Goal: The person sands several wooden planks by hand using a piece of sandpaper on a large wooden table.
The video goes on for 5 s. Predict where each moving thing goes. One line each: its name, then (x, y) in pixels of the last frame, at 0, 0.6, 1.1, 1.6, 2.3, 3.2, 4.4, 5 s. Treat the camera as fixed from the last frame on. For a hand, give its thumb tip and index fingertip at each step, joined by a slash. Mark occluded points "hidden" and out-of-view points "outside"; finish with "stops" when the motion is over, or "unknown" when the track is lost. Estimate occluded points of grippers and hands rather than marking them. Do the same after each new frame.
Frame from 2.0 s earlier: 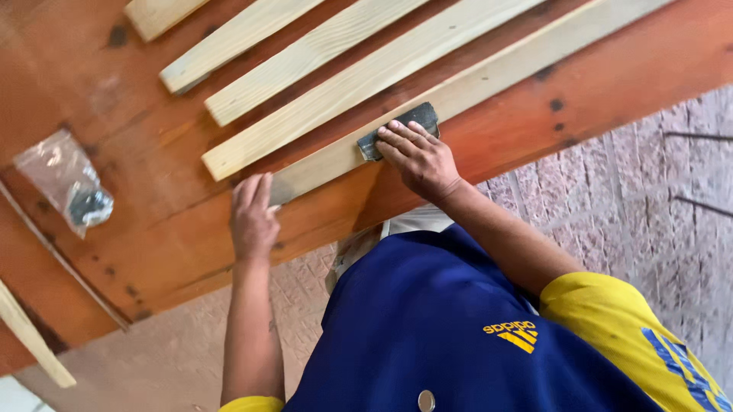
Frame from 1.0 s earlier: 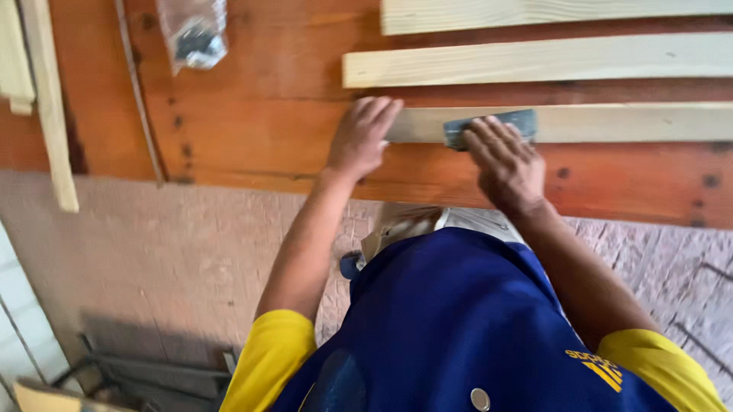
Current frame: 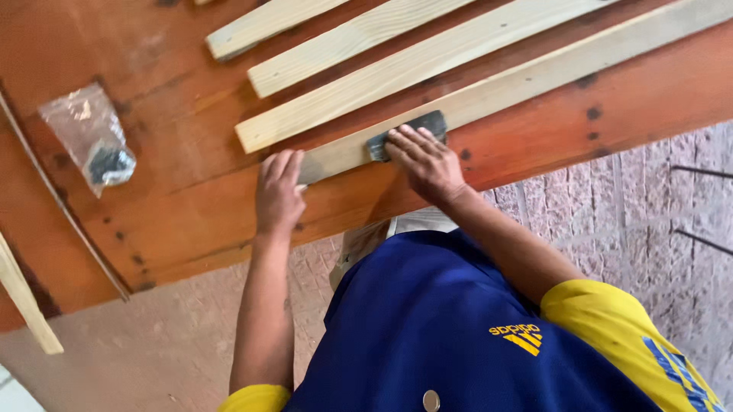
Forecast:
dark folded sandpaper: (407, 134) (532, 83) (397, 137) (314, 161) (505, 91) (330, 105) (449, 54) (428, 52)
left hand: (297, 190)/(298, 154) (293, 189)/(299, 155) (313, 187)/(305, 149) (303, 175)/(300, 149) (298, 193)/(301, 155) (281, 162)/(253, 119) (255, 162)/(254, 124) (262, 163)/(254, 124)
right hand: (403, 153)/(387, 148) (524, 95)/(504, 92) (396, 151)/(376, 148) (297, 187)/(295, 186) (498, 112)/(481, 104) (330, 122)/(313, 122) (435, 75)/(426, 71) (424, 70)/(404, 68)

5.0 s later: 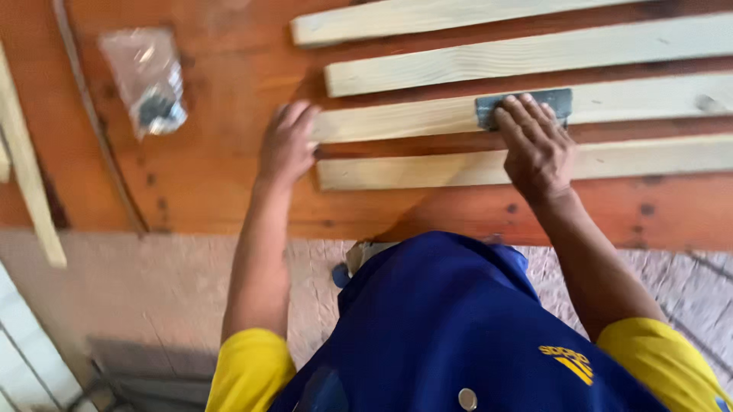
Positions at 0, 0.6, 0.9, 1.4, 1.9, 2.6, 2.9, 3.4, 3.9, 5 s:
dark folded sandpaper: (523, 108) (342, 118) (381, 117) (571, 100) (640, 98) (340, 123) (346, 122) (498, 110) (627, 101) (339, 114)
left hand: (312, 148)/(318, 110) (318, 135)/(308, 122) (304, 140)/(315, 109) (309, 148)/(318, 111) (310, 145)/(317, 113) (320, 134)/(327, 108) (315, 138)/(327, 115) (312, 145)/(320, 108) (313, 142)/(319, 109) (330, 144)/(330, 109)
right hand: (513, 123)/(493, 113) (330, 141)/(318, 128) (376, 137)/(361, 125) (551, 112)/(539, 99) (622, 109)/(608, 91) (332, 137)/(318, 131) (343, 138)/(326, 132) (484, 129)/(468, 119) (617, 116)/(594, 102) (318, 140)/(312, 135)

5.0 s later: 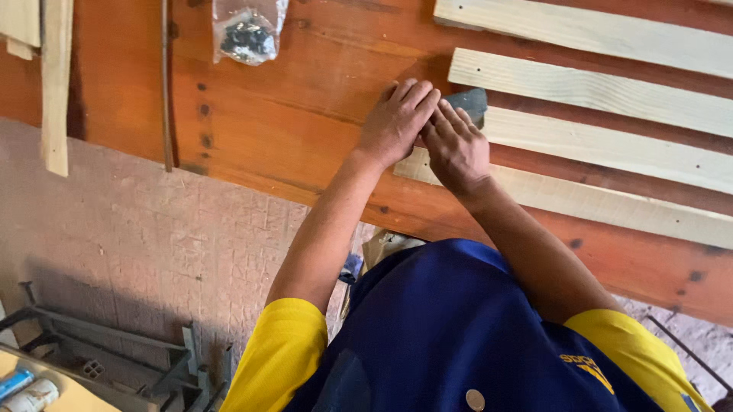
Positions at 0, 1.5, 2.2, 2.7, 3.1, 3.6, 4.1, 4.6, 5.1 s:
dark folded sandpaper: (458, 106) (615, 104) (498, 73) (595, 90) (721, 111) (569, 80) (487, 65) (594, 90) outside
left hand: (415, 133)/(436, 98) (465, 105)/(483, 47) (442, 64)/(461, 51) (436, 90)/(459, 48) (439, 88)/(460, 50) (441, 91)/(463, 42) (445, 65)/(459, 51) (436, 88)/(458, 50) (433, 86)/(453, 51)
right hand: (426, 126)/(420, 119) (609, 119)/(582, 103) (479, 89)/(469, 72) (574, 105)/(564, 91) (710, 123)/(684, 103) (556, 94)/(540, 78) (469, 80)/(453, 64) (572, 107)/(562, 91) outside

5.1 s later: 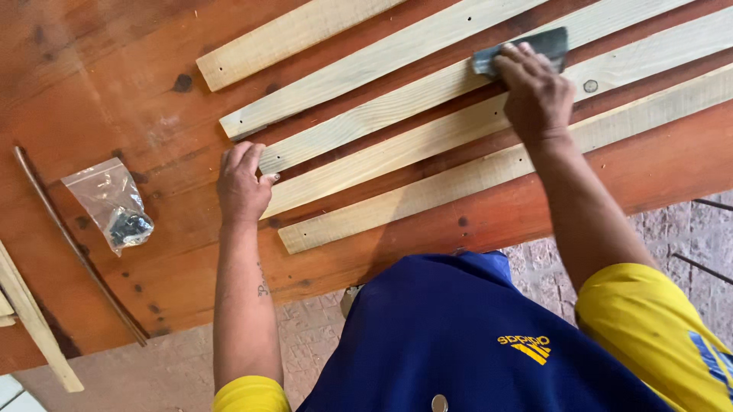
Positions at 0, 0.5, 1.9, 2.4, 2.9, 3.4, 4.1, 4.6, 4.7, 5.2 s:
dark folded sandpaper: (520, 54) (365, 111) (509, 46) (497, 42) (252, 113) (272, 105) (458, 19) (423, 27) (354, 57) (268, 102)
left hand: (272, 176)/(263, 149) (282, 178)/(262, 140) (268, 177)/(264, 147) (278, 178)/(265, 148) (227, 133)/(219, 111) (238, 138)/(229, 115) (260, 132)/(253, 103) (269, 133)/(255, 106) (268, 134)/(252, 107) (250, 120)/(243, 113)
right hand: (515, 61)/(491, 61) (374, 128)/(345, 122) (509, 62)/(488, 58) (495, 52)/(477, 50) (258, 123)/(235, 122) (280, 121)/(261, 119) (469, 32)/(438, 28) (429, 36)/(410, 39) (357, 59)/(337, 74) (258, 120)/(245, 114)

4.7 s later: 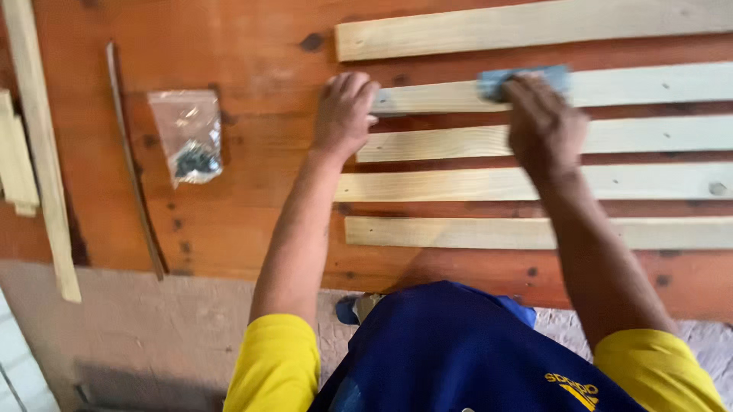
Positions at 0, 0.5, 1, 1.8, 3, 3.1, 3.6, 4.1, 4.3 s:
dark folded sandpaper: (523, 84) (399, 93) (492, 88) (622, 81) (469, 88) (503, 86) (710, 77) (599, 55) (444, 39)
left hand: (372, 120)/(374, 91) (368, 103)/(367, 94) (360, 117)/(367, 84) (362, 113)/(368, 85) (363, 116)/(369, 81) (361, 116)/(366, 83) (358, 115)/(361, 88) (375, 122)/(363, 87) (353, 80)/(346, 42)
right hand: (528, 88)/(494, 94) (381, 107)/(371, 96) (479, 107)/(470, 100) (621, 95)/(592, 94) (463, 105)/(449, 101) (499, 107)/(483, 101) (702, 95)/(679, 85) (602, 57)/(573, 67) (441, 46)/(426, 55)

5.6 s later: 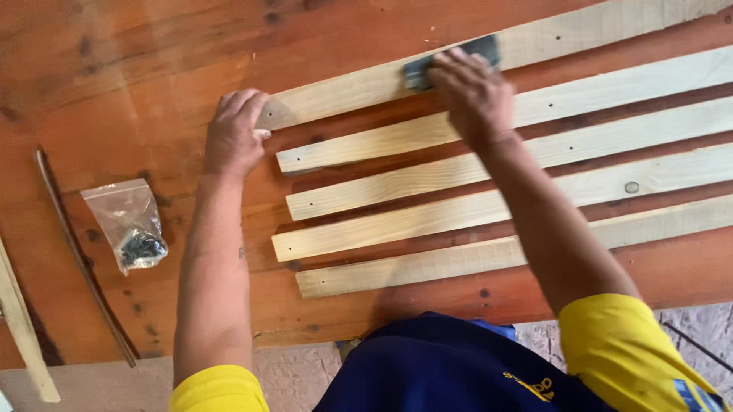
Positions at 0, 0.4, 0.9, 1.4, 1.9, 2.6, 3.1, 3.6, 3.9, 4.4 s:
dark folded sandpaper: (451, 62) (537, 42) (309, 104) (288, 102) (377, 75) (582, 30) (317, 100) (286, 103) (334, 89) (498, 48)
left hand: (262, 132)/(266, 99) (263, 135)/(266, 101) (253, 128)/(259, 84) (257, 114)/(260, 106) (264, 129)/(263, 87) (261, 132)/(264, 91) (260, 129)/(258, 78) (259, 114)/(260, 99) (245, 124)/(262, 96) (258, 135)/(262, 94)
right hand: (459, 74)/(428, 72) (538, 52)/(510, 49) (308, 114)/(292, 116) (277, 121)/(257, 111) (380, 96)/(357, 84) (575, 48)/(555, 37) (322, 106)/(294, 105) (279, 126)/(256, 113) (334, 105)/(318, 97) (498, 62)/(475, 51)

